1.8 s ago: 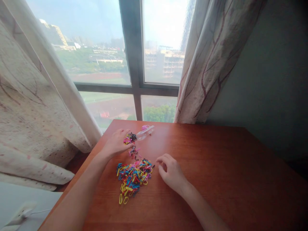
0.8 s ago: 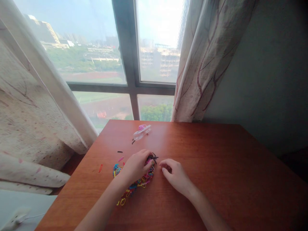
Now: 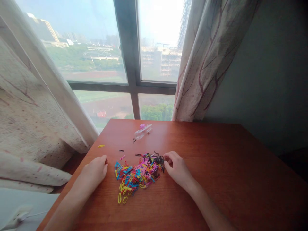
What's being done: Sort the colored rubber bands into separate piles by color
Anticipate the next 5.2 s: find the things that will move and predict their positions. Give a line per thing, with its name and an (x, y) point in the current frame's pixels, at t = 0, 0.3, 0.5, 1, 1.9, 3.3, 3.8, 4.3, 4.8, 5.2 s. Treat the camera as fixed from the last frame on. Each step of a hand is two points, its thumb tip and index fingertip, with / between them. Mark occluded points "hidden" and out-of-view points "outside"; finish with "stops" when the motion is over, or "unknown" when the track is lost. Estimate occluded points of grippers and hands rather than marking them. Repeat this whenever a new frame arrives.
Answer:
large pile of multicolored rubber bands: (136, 176) (136, 176) (136, 176) (142, 174) (158, 177) (157, 174) (153, 175) (156, 173) (152, 175) (152, 175)
red rubber band: (107, 167) (107, 167) (107, 167) (107, 167) (107, 167) (107, 167) (125, 167) (135, 166) stops
left hand: (106, 163)/(106, 166) (102, 147)/(102, 143) (103, 147)/(104, 149) (134, 163)/(137, 164) (161, 167)/(167, 162) (160, 181)/(164, 165) (121, 156)/(122, 149) (152, 170)/(156, 162) (135, 141)/(132, 136) (133, 139)/(133, 141)

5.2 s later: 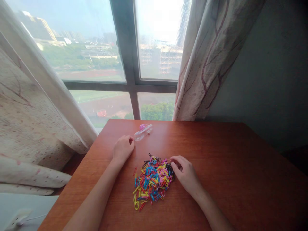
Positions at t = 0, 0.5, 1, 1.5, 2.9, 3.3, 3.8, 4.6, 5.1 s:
clear plastic spray bottle: (143, 133) (143, 133) (143, 133) (147, 132) (155, 143) stops
large pile of multicolored rubber bands: (154, 179) (156, 179) (154, 180) (154, 180) (154, 180) (162, 176) (163, 174) stops
left hand: (132, 141)/(133, 142) (146, 172)/(148, 174) (137, 144)/(139, 137) (149, 135)/(151, 129) (141, 203)/(145, 173) (154, 184)/(164, 171) (160, 158)/(162, 160) (155, 168)/(157, 171) (153, 172)/(156, 160)
right hand: (173, 163)/(169, 162) (171, 165)/(166, 161) (168, 155)/(164, 155) (169, 154)/(165, 154) (175, 167)/(166, 158) (177, 178)/(165, 165) (173, 165)/(169, 166) stops

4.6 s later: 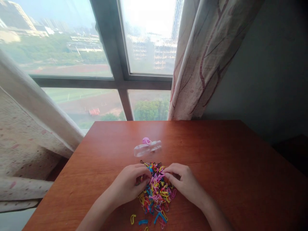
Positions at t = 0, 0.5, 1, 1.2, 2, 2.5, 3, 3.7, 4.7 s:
pink rubber band: hidden hidden hidden hidden hidden (155, 177) (159, 178) (178, 160) (186, 161)
left hand: (147, 180)/(150, 184) (146, 185)/(149, 169) (143, 179)/(145, 183) (144, 176)/(147, 178) (154, 179)/(154, 184) (150, 176)/(154, 178) (150, 177)/(152, 178) (150, 176)/(151, 178) (157, 177)/(158, 181)
right hand: (165, 175)/(161, 176) (166, 176)/(162, 178) (168, 174)/(165, 177) (167, 178)/(166, 179) (160, 182)/(156, 174) (161, 179)/(157, 176) (162, 179)/(159, 179) (178, 162)/(177, 165) (159, 183)/(158, 183)

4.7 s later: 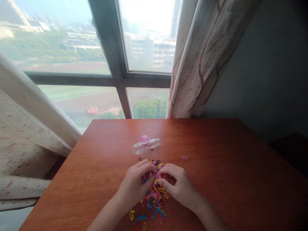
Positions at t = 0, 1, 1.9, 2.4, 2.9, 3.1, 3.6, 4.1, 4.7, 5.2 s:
pink rubber band: (158, 176) (184, 157) (183, 159) (183, 159) (183, 159) (183, 159) (183, 159) hidden hidden hidden
pink rubber band: hidden hidden hidden hidden hidden hidden (158, 172) (180, 157) (184, 160) (184, 160)
left hand: (156, 174)/(157, 177) (149, 169)/(151, 169) (151, 181)/(154, 181) (149, 173)/(156, 173) (147, 174)/(156, 171) (149, 173)/(153, 175) (153, 173)/(152, 177) (148, 172)/(150, 169) (146, 175)/(149, 170) (142, 173)/(145, 176)
right hand: (158, 180)/(157, 179) (186, 159)/(184, 160) (164, 175)/(158, 172) (165, 171)/(162, 174) (163, 175)/(162, 177) (164, 176)/(162, 177) (164, 172)/(161, 170) (181, 158)/(179, 160) (189, 156)/(186, 154) (189, 156)/(186, 155)

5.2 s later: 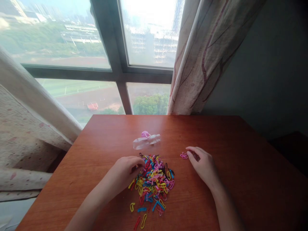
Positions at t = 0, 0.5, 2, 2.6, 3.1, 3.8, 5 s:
pink rubber band: hidden (159, 166) (183, 155) (183, 155) (183, 155) hidden hidden
pink rubber band: hidden hidden hidden hidden (153, 160) (166, 164) (184, 154)
left hand: (142, 168)/(145, 171) (157, 167)/(157, 169) (149, 172)/(154, 171) (151, 169)/(153, 169) (150, 162)/(155, 163) (163, 166)/(164, 168) (150, 180)/(151, 179)
right hand: (188, 152)/(185, 151) (162, 170)/(160, 168) (188, 154)/(186, 154) (187, 154)/(183, 154) (185, 154)/(182, 155) (169, 166)/(166, 165) (187, 153)/(185, 152)

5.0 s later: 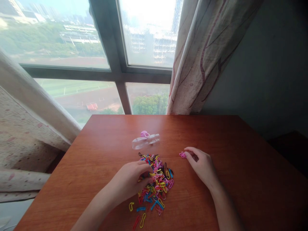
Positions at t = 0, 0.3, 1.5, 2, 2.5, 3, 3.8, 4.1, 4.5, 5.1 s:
yellow rubber band: hidden (150, 169) (191, 148) (188, 150) (196, 152) (195, 153) (195, 153) (195, 153) (195, 153) hidden
yellow rubber band: hidden hidden hidden hidden hidden (148, 162) (163, 168) (195, 150) (195, 152) hidden
left hand: (150, 180)/(150, 179) (146, 172)/(151, 175) (150, 174)/(153, 174) (150, 172)/(154, 169) (148, 171)/(150, 175) (149, 164)/(147, 166) (164, 170)/(161, 170) (156, 166)/(155, 166) (150, 161)/(150, 162) (149, 161)/(150, 162)
right hand: (186, 153)/(184, 152) (186, 153)/(183, 152) (193, 150)/(192, 152) (191, 151)/(190, 153) (199, 152)/(198, 154) (198, 154)/(197, 155) (165, 169)/(164, 172) (198, 151)/(196, 152) (199, 154)/(198, 153) (185, 154)/(181, 155)

